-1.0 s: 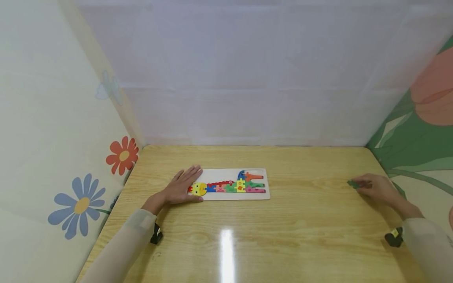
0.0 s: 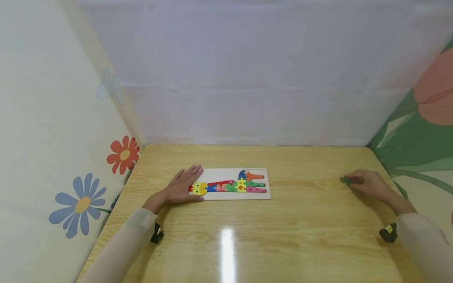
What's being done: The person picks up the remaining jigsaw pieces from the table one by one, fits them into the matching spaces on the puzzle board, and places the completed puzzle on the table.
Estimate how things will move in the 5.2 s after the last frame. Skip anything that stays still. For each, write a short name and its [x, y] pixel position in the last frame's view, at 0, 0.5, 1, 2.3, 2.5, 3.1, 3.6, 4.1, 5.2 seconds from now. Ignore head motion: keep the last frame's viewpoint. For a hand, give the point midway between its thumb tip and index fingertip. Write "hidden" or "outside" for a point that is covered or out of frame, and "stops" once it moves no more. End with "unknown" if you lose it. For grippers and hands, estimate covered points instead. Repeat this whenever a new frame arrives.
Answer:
dark green jigsaw piece: [347, 180] [343, 178] [339, 175] [326, 171] [325, 171] [321, 169] [316, 169] [310, 168] [297, 166]
right hand: [340, 182] [336, 179] [332, 177] [320, 174] [319, 173] [314, 171] [309, 171] [303, 169] [290, 167]

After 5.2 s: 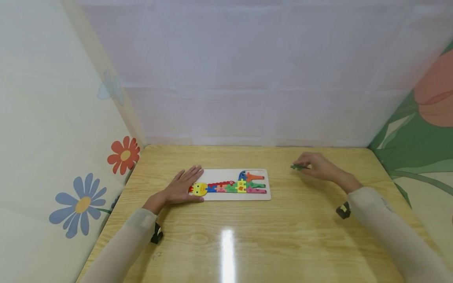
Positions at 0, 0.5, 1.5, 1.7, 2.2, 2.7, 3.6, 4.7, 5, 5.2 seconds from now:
dark green jigsaw piece: [297, 167] [292, 167] [281, 166] [279, 166] [274, 166] [268, 166] [259, 167] [252, 169] stops
right hand: [290, 168] [285, 167] [274, 168] [271, 168] [265, 168] [260, 167] [250, 169] [243, 171] stops

